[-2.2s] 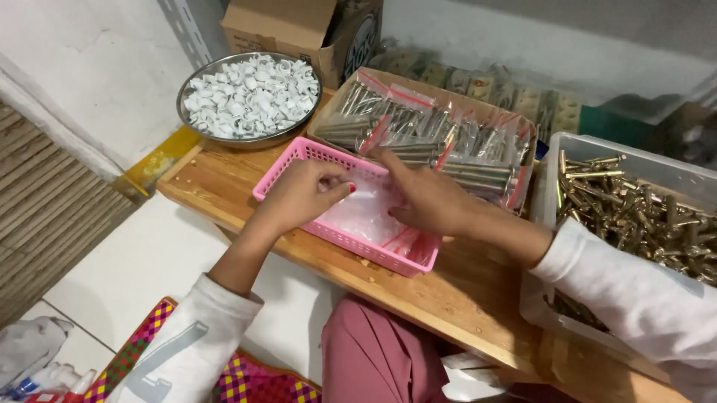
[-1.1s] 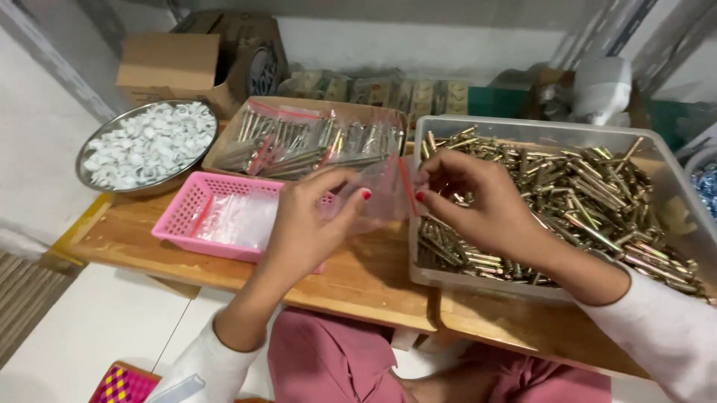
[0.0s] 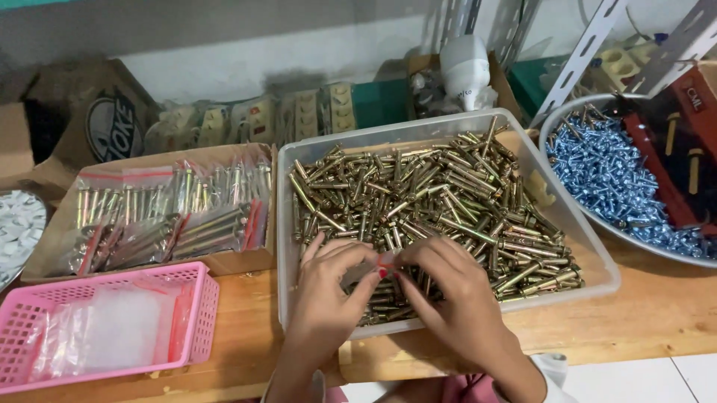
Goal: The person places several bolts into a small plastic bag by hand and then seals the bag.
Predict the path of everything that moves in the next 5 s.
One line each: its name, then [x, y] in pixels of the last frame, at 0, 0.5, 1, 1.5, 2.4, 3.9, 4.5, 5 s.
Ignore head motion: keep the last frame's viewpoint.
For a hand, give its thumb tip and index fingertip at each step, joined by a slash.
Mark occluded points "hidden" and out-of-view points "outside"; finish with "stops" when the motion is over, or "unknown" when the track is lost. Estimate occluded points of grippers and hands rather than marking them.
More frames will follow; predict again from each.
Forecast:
small clear zip bag with red seal: [372, 269] [379, 277] [346, 284] [349, 220] [391, 198] [351, 220] [289, 178] [252, 192]
left hand: [379, 270]/[384, 265] [379, 282]/[383, 277] [353, 285]/[341, 286] [350, 224]/[334, 222] [367, 230]/[369, 185] [374, 242]/[375, 187] [307, 195]/[285, 143] [254, 207]/[243, 150]
right hand: [398, 274]/[398, 266] [395, 290]/[398, 270] [392, 293]/[399, 290] [384, 249]/[358, 232] [431, 238]/[415, 162] [399, 247]/[375, 217] [368, 295]/[359, 269] [401, 252]/[358, 265]

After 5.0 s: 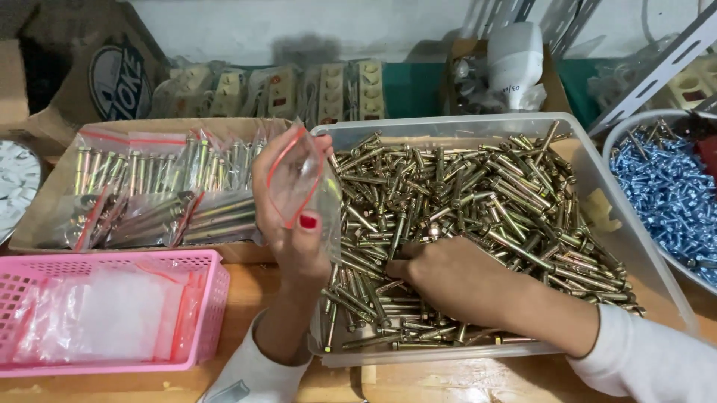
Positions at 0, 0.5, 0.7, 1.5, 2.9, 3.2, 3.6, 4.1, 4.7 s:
small clear zip bag with red seal: [305, 190] [287, 192] [287, 190] [312, 186] [388, 235] [385, 229] [378, 241] [316, 183] [310, 184]
gold anchor bolt: hidden hidden hidden [435, 230] [422, 216] [395, 222] [374, 254] [338, 191] [334, 193]
left hand: [313, 214]/[292, 134] [286, 195]/[268, 137] [281, 203]/[266, 137] [320, 208]/[318, 141] [406, 246]/[418, 243] [400, 238]/[424, 220] [400, 233]/[430, 208] [309, 159]/[325, 137] [292, 162]/[315, 141]
right hand: [444, 265]/[391, 273] [444, 270]/[405, 280] [453, 271]/[397, 275] [442, 249]/[412, 235] [424, 224]/[431, 200] [426, 232]/[418, 215] [411, 232]/[408, 223] [402, 259]/[373, 243] [388, 248]/[373, 236]

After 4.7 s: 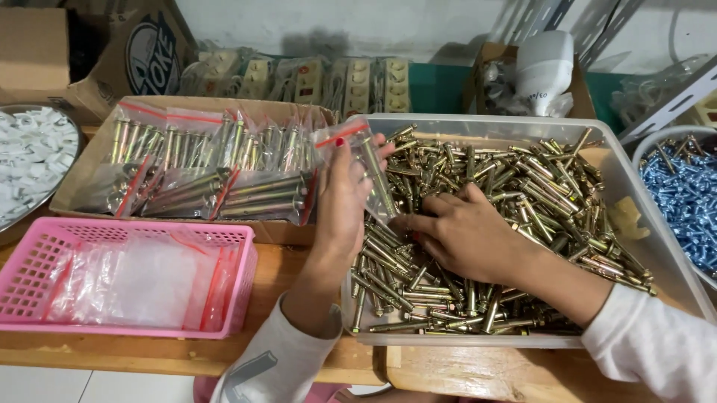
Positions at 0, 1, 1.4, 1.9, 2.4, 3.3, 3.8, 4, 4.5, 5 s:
small clear zip bag with red seal: [355, 168] [352, 167] [403, 179] [421, 208] [408, 209] [414, 229] [344, 172] [341, 170] [334, 173] [331, 172]
gold anchor bolt: [378, 179] [374, 174] [402, 206] hidden hidden hidden [350, 183] [348, 180] [339, 180] [335, 180]
gold anchor bolt: hidden hidden [513, 130] [473, 163] [421, 200] [418, 237] [359, 171] [355, 168] [347, 170] [342, 168]
left hand: [342, 145]/[363, 127] [337, 145]/[357, 125] [402, 161]/[426, 141] [451, 214]/[458, 197] [445, 216]/[454, 190] [441, 206]/[454, 184] [299, 143]/[312, 106] [285, 150]/[292, 110] [278, 155]/[284, 114] [272, 160]/[272, 119]
right hand: [421, 239]/[405, 226] [443, 210]/[434, 190] [540, 131]/[557, 110] [484, 157]/[513, 131] [433, 199]/[433, 185] [442, 212]/[429, 210] [421, 224]/[379, 219] [412, 226]/[371, 226] [391, 225]/[378, 208] [387, 224]/[375, 197]

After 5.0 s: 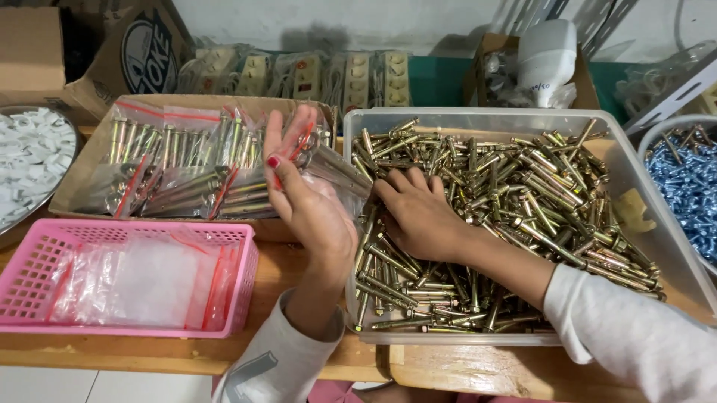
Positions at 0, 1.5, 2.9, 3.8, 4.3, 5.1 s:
small clear zip bag with red seal: [330, 168] [423, 216] [412, 228] [428, 232] [490, 223] [501, 217]
gold anchor bolt: [335, 176] [415, 230] [412, 246] [421, 250] [472, 231] [481, 219]
gold anchor bolt: [342, 163] [429, 228] [423, 244] [434, 249] [489, 235] [499, 222]
gold anchor bolt: hidden [507, 162] [432, 199] [446, 242] [506, 239] [519, 224]
left hand: [271, 157]/[269, 115] [433, 187]/[458, 179] [443, 231]/[454, 200] [461, 223]/[475, 163] [491, 214]/[502, 185] [472, 204]/[475, 198]
right hand: [388, 220]/[376, 193] [540, 137]/[569, 126] [431, 202]/[436, 191] [473, 243]/[457, 226] [538, 223]/[546, 218] [555, 210]/[550, 215]

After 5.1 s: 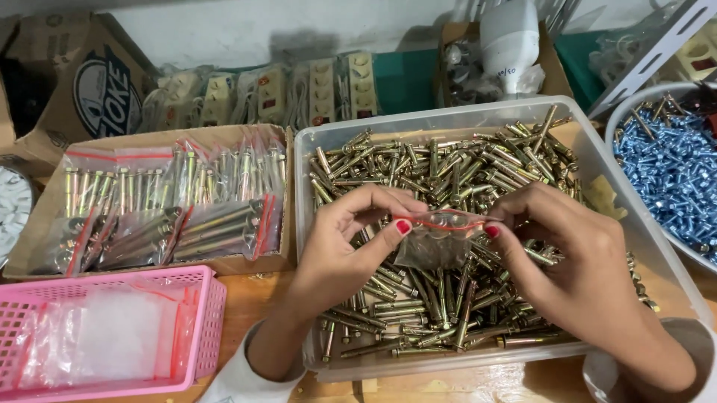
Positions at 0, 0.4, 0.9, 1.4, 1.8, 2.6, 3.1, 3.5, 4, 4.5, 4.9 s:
small clear zip bag with red seal: [439, 237] [446, 237] [439, 249] [441, 258] [441, 270] [443, 263] [445, 262] [443, 261] [446, 261] [442, 265] [437, 262]
gold anchor bolt: [438, 243] [446, 242] [439, 250] [433, 257] [448, 266] [447, 258] [446, 258] [444, 258] [442, 257] [442, 262] [439, 256]
gold anchor bolt: [458, 243] [467, 240] [460, 249] [456, 254] [468, 266] [469, 260] [472, 258] [468, 259] [467, 260] stops
left hand: [407, 227]/[408, 222] [411, 230]/[414, 227] [401, 246]/[405, 244] [447, 273]/[447, 229] [440, 260]/[434, 270] [437, 256]/[437, 253] [428, 256]/[435, 248] [427, 255]/[429, 250] [424, 250]/[424, 253] [430, 257]/[439, 258] [436, 259]/[441, 244]
right hand: [495, 223]/[491, 229] [500, 229]/[497, 235] [490, 246]/[488, 254] [464, 266]/[453, 242] [451, 270]/[449, 256] [455, 264]/[452, 248] [459, 262]/[456, 245] [458, 264]/[453, 246] [456, 266]/[451, 247] [452, 270]/[452, 257] [451, 271]/[451, 255]

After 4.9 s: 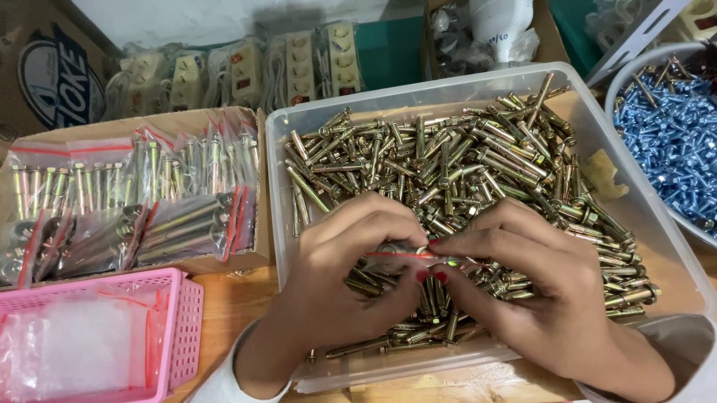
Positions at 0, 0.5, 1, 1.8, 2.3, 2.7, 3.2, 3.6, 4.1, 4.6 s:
small clear zip bag with red seal: [421, 261] [428, 263] [435, 271] [419, 255] [419, 265] [436, 275] [436, 280] [443, 278] [433, 262] [429, 263]
gold anchor bolt: [451, 262] [446, 258] [441, 254] [434, 248] [435, 258] hidden hidden hidden hidden [450, 260]
left hand: [420, 259]/[425, 242] [411, 253]/[416, 256] [431, 260]/[422, 267] [411, 247]/[409, 250] [426, 262]/[425, 267] [426, 261]/[429, 268] [437, 271]/[429, 272] [437, 271]/[435, 268] [437, 255]/[435, 260] [436, 251]/[438, 251]
right hand: [438, 269]/[437, 251] [443, 269]/[443, 250] [451, 267]/[447, 251] [461, 245]/[453, 240] [463, 255]/[452, 252] [475, 259]/[463, 269] [450, 274]/[449, 266] [462, 269]/[453, 263] [467, 248]/[473, 247] [466, 276]/[487, 235]

